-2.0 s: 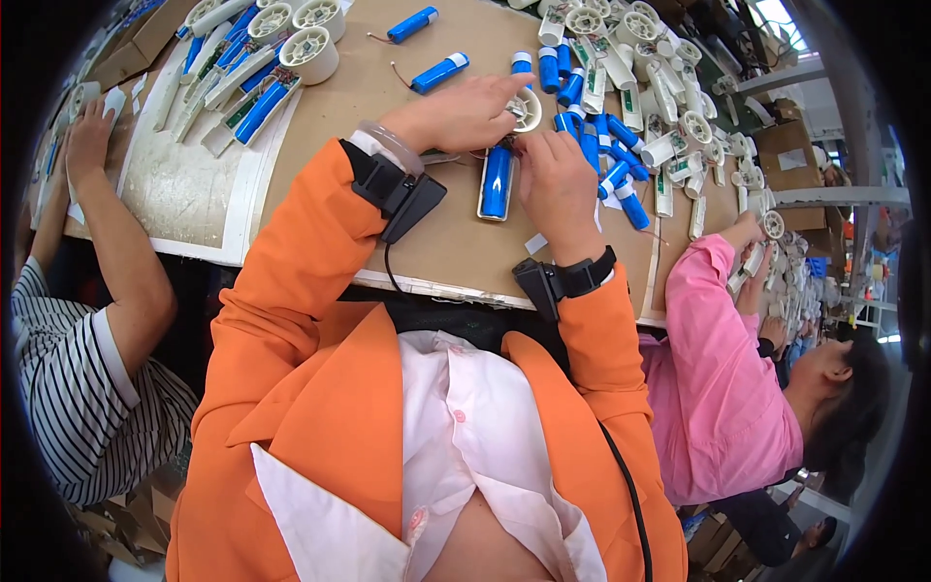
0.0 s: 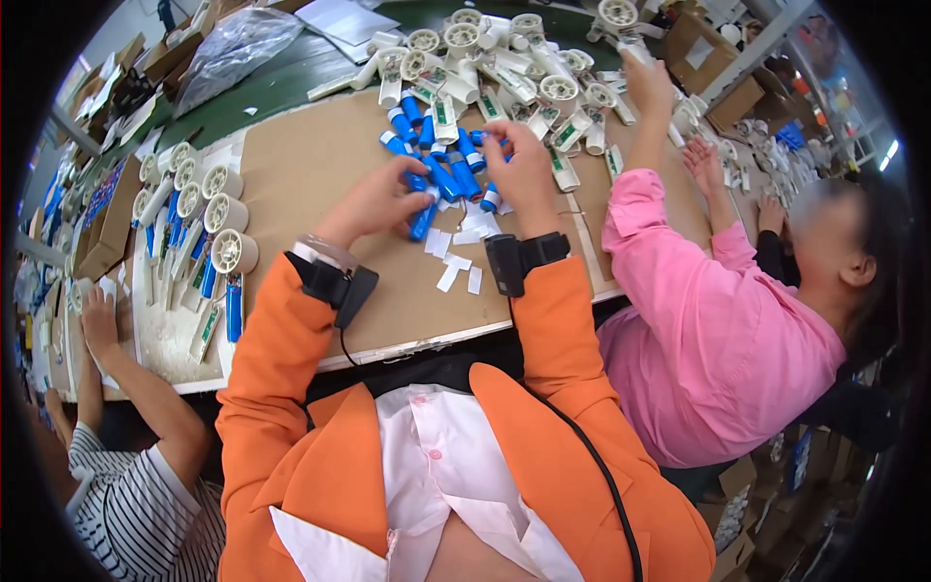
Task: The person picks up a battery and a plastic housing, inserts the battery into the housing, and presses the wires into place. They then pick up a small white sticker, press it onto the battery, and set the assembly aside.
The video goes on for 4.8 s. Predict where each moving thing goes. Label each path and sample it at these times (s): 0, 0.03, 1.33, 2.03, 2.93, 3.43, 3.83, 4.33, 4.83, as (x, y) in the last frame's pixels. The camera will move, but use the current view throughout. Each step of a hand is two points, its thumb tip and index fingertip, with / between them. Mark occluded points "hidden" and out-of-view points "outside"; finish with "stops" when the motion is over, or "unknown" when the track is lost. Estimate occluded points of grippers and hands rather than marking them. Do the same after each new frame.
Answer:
white fan housing: hidden hidden (320, 160) (341, 179) (393, 174) (373, 196) (399, 206) (392, 213) (392, 213)
blue battery: hidden hidden hidden hidden hidden hidden hidden (433, 147) (378, 148)
blue battery: (423, 218) (431, 223) (445, 239) stops
left hand: (420, 202)/(419, 184) (429, 207)/(430, 187) (268, 144)/(305, 136) (321, 165)/(305, 149) (386, 210)/(350, 139) (350, 200)/(353, 138) (362, 204)/(370, 144) (381, 160)/(391, 159) (364, 147)/(382, 146)
right hand: (497, 134)/(498, 125) (488, 138)/(489, 128) (354, 209)/(346, 184) (399, 204)/(417, 202) (420, 203)/(413, 176) (424, 190)/(419, 169) (433, 191)/(438, 155) (432, 162)/(425, 130) (398, 173)/(389, 138)

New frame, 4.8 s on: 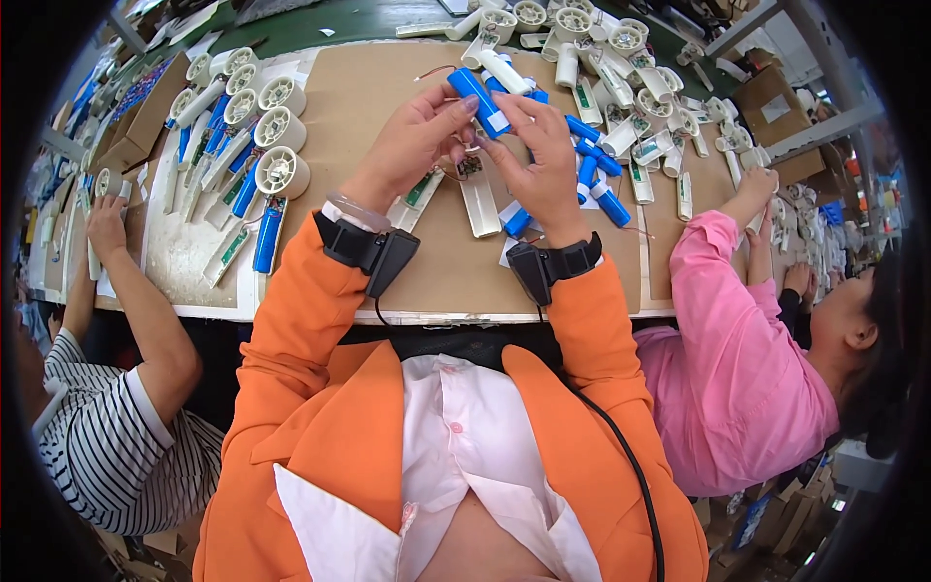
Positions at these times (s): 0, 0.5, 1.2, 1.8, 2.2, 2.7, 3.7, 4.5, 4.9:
blue battery: (479, 103) (470, 110) (467, 113) (470, 114) (459, 104) (485, 145) (509, 188) (479, 201) (476, 200)
small white sticker: (498, 121) (481, 132) (485, 138) (487, 135) (516, 131) hidden hidden hidden hidden
left hand: (466, 97)/(480, 102) (478, 109)/(473, 90) (474, 108)/(468, 91) (483, 117)/(474, 91) (444, 87)/(468, 83) (466, 118)/(500, 117) (468, 152)/(478, 91) (460, 159)/(482, 107) (459, 157)/(480, 107)
right hand: (491, 135)/(496, 97) (488, 136)/(492, 116) (493, 133)/(488, 123) (493, 134)/(489, 129) (527, 137)/(528, 134) (483, 197)/(499, 107) (519, 216)/(513, 137) (495, 234)/(475, 172) (489, 231)/(478, 167)

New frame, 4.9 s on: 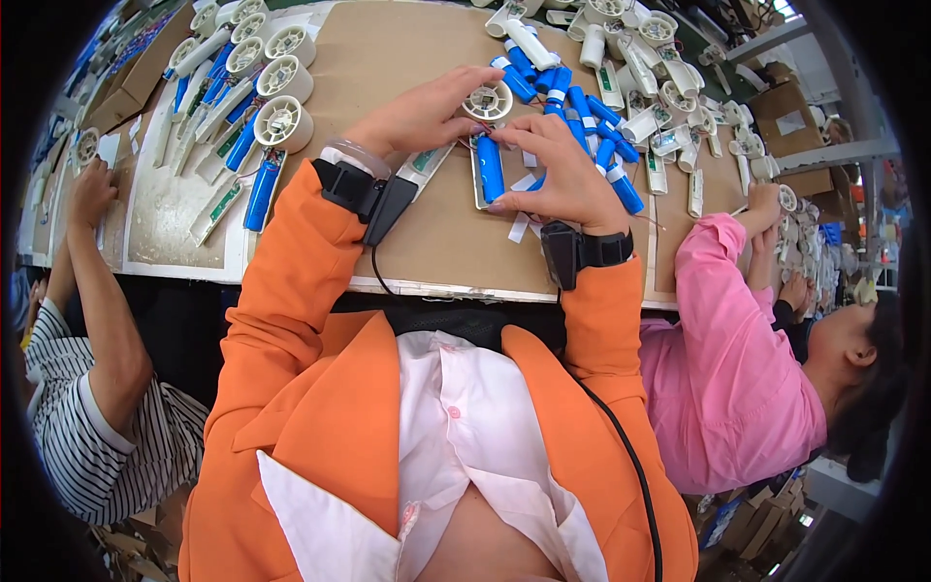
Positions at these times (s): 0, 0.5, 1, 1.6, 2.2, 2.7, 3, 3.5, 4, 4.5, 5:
left hand: (474, 123)/(504, 74) (489, 157)/(508, 75) stops
right hand: (501, 203)/(496, 134) (490, 205)/(494, 141) (513, 161)/(499, 130) (513, 141)/(512, 122) (509, 152)/(507, 147) (508, 136)/(507, 129) (500, 133)/(498, 125) (509, 136)/(508, 129) (502, 136)/(500, 130) (507, 135)/(503, 126) (514, 135)/(510, 129)

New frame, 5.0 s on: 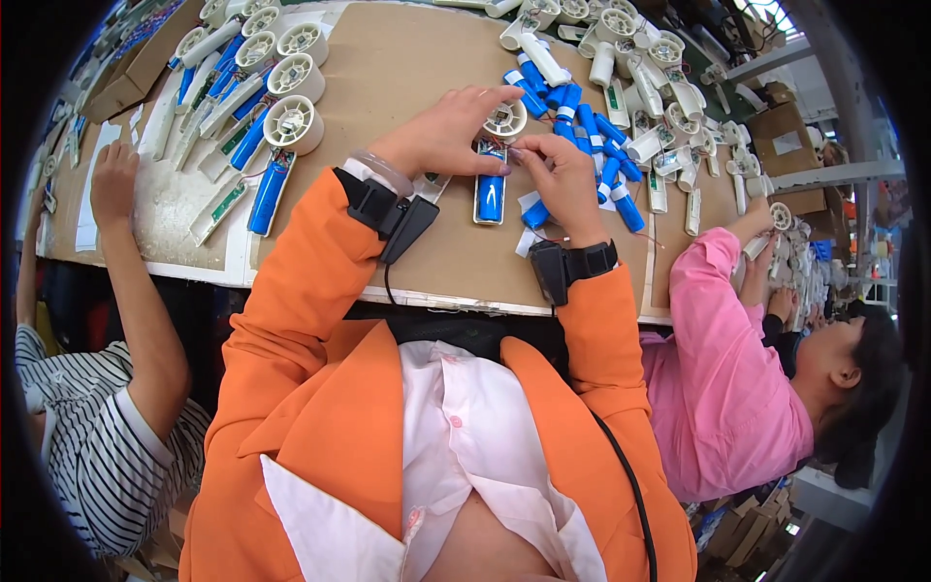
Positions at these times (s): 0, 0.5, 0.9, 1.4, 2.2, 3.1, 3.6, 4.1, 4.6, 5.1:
white fan housing with blue battery: (282, 157) (282, 157) (282, 157) (282, 157) (282, 157) (282, 157) (282, 157) (228, 171) (202, 192) (179, 213)
white fan housing: (493, 150) (491, 150) (490, 150) (490, 150) (491, 149) (492, 147) (408, 117) (301, 109) (255, 92) (242, 99)
blue battery: (490, 189) (488, 189) (487, 189) (488, 189) (488, 188) (489, 188) hidden hidden hidden (221, 126)
white fan housing with blue battery: (272, 103) (272, 103) (272, 103) (272, 103) (272, 103) (272, 103) (272, 103) (234, 121) (196, 132) (166, 142)
right hand: (522, 150)/(518, 143) (518, 148)/(515, 141) (516, 152)/(517, 144) (517, 152)/(517, 144) (517, 157)/(510, 148) (554, 135)/(557, 125) (561, 132)/(563, 123) (566, 131)/(567, 122) (582, 128)/(583, 121) (593, 129)/(594, 122)

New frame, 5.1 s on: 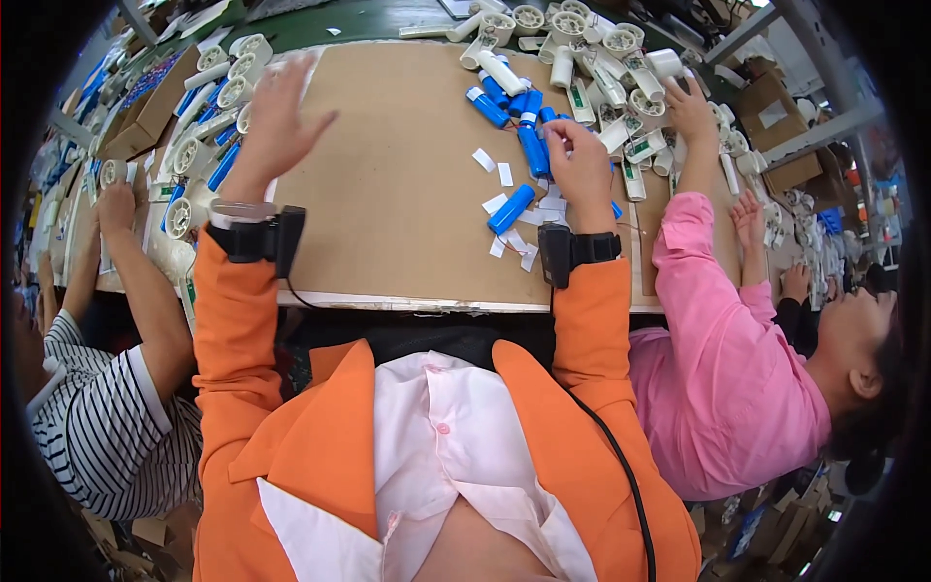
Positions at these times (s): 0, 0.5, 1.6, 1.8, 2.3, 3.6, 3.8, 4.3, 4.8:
white fan housing: hidden hidden hidden hidden (609, 48) (486, 169) (490, 170) (465, 156) (456, 160)
blue battery: (511, 210) (516, 205) (518, 126) stops
left hand: (329, 109)/(317, 54) (416, 106)/(399, 65) (420, 121)/(403, 89) (426, 120)/(409, 89) (424, 118)/(405, 87) (452, 163)/(455, 119) (450, 172)/(453, 117) (452, 202)/(441, 97) (414, 151)/(434, 85)
right hand: (557, 131)/(559, 125) (515, 224)/(506, 204) (549, 141)/(569, 122) (591, 88)/(610, 74) (608, 54)/(618, 46) (495, 243)/(505, 200) (498, 187)/(509, 149) (473, 168)/(476, 135) (464, 185)/(470, 155)

